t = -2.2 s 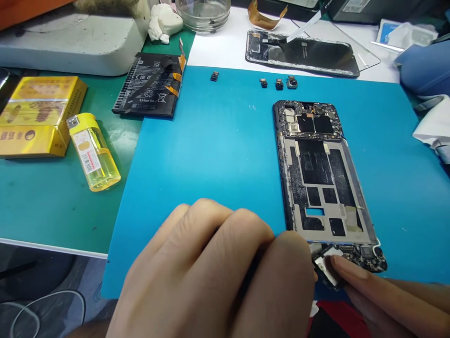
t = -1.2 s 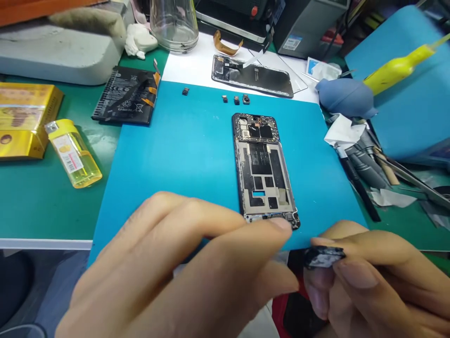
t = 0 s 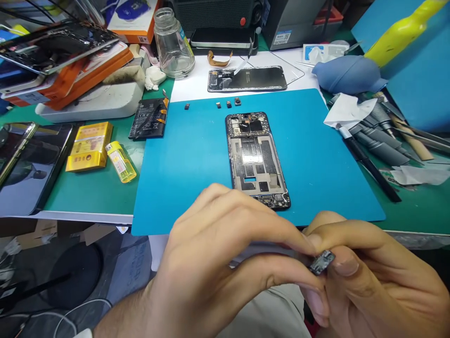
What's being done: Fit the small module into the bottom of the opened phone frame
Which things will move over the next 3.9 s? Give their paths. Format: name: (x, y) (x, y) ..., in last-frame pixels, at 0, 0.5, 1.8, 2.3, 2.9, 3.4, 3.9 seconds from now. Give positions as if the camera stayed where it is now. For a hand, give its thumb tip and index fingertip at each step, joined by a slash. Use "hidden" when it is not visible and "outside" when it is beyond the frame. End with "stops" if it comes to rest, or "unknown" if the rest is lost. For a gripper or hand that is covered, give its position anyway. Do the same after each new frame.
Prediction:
small black and silver phone module: (321, 263) (375, 290) (274, 210) (258, 206) (258, 212) (262, 211) (257, 205)
left hand: (337, 277)/(314, 259) (335, 263)/(356, 267) (240, 207)/(242, 198) (249, 202)/(244, 198) (243, 200)/(247, 201) (245, 202)/(249, 203) (256, 205)/(266, 194)
right hand: (332, 243)/(308, 250) (384, 274)/(342, 268) (275, 210)/(273, 197) (269, 228)/(271, 201) (273, 229)/(279, 206) (267, 223)/(273, 199) (259, 215)/(264, 187)

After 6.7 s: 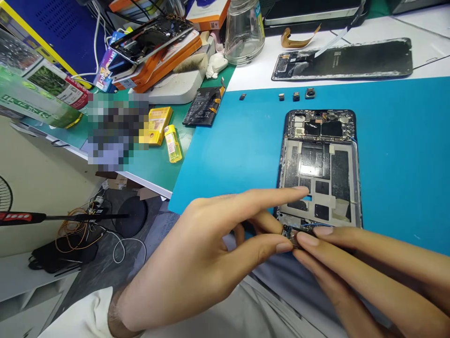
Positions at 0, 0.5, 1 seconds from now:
small black and silver phone module: (294, 237) (296, 229) (342, 223)
left hand: (302, 241)/(325, 194) (280, 235)/(331, 186) (333, 227)/(341, 200)
right hand: (318, 271)/(320, 241) (329, 248)/(314, 230) (340, 219)/(338, 221)

